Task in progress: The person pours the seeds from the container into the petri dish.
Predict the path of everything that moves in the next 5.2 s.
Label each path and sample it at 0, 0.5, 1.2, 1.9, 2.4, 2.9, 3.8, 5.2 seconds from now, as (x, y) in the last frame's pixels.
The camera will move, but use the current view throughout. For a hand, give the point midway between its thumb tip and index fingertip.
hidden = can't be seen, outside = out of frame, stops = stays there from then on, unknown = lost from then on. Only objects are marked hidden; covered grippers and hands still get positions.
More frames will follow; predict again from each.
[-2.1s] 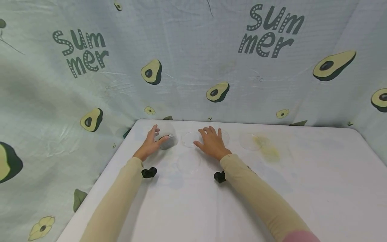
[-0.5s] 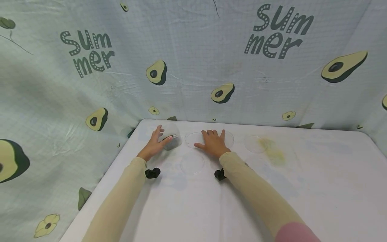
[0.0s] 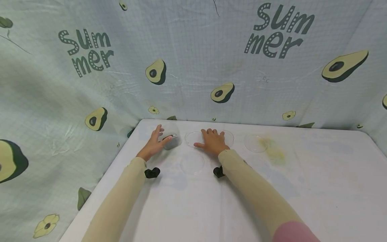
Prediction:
clear plastic container: (170, 136) (170, 136) (170, 136) (168, 136) (168, 135) (168, 134) (172, 131) (177, 130)
pile of dark seeds: hidden hidden hidden (167, 137) (168, 136) (169, 136) (172, 133) (178, 133)

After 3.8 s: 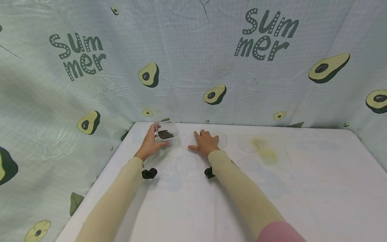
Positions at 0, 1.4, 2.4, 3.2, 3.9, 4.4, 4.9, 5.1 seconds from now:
clear plastic container: (166, 132) (171, 132) (175, 132) (178, 132) stops
pile of dark seeds: (166, 134) (172, 135) (174, 134) (175, 134) (177, 134) stops
left hand: (162, 132) (166, 130) (170, 128) (172, 128) (175, 128) (177, 128) stops

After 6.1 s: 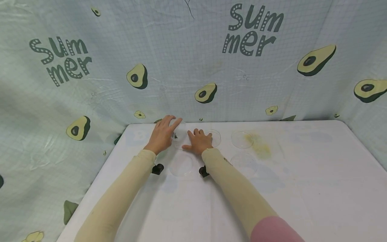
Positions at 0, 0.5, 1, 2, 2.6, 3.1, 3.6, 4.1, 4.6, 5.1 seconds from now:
clear plastic container: (174, 131) (175, 131) (176, 131) (176, 131) (175, 130) (171, 130) (166, 130) (159, 135) (156, 138) (156, 140)
left hand: (174, 128) (175, 128) (176, 127) (175, 128) (173, 127) (167, 127) (160, 128) (155, 131) (151, 134) (149, 136)

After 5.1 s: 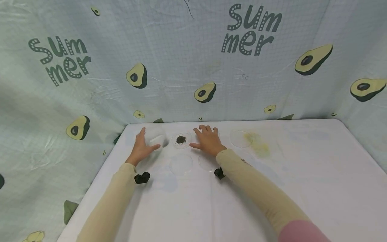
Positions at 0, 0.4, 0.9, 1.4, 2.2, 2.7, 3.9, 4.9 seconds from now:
right hand: (190, 137) (194, 135) (201, 134) (205, 134) (208, 137) stops

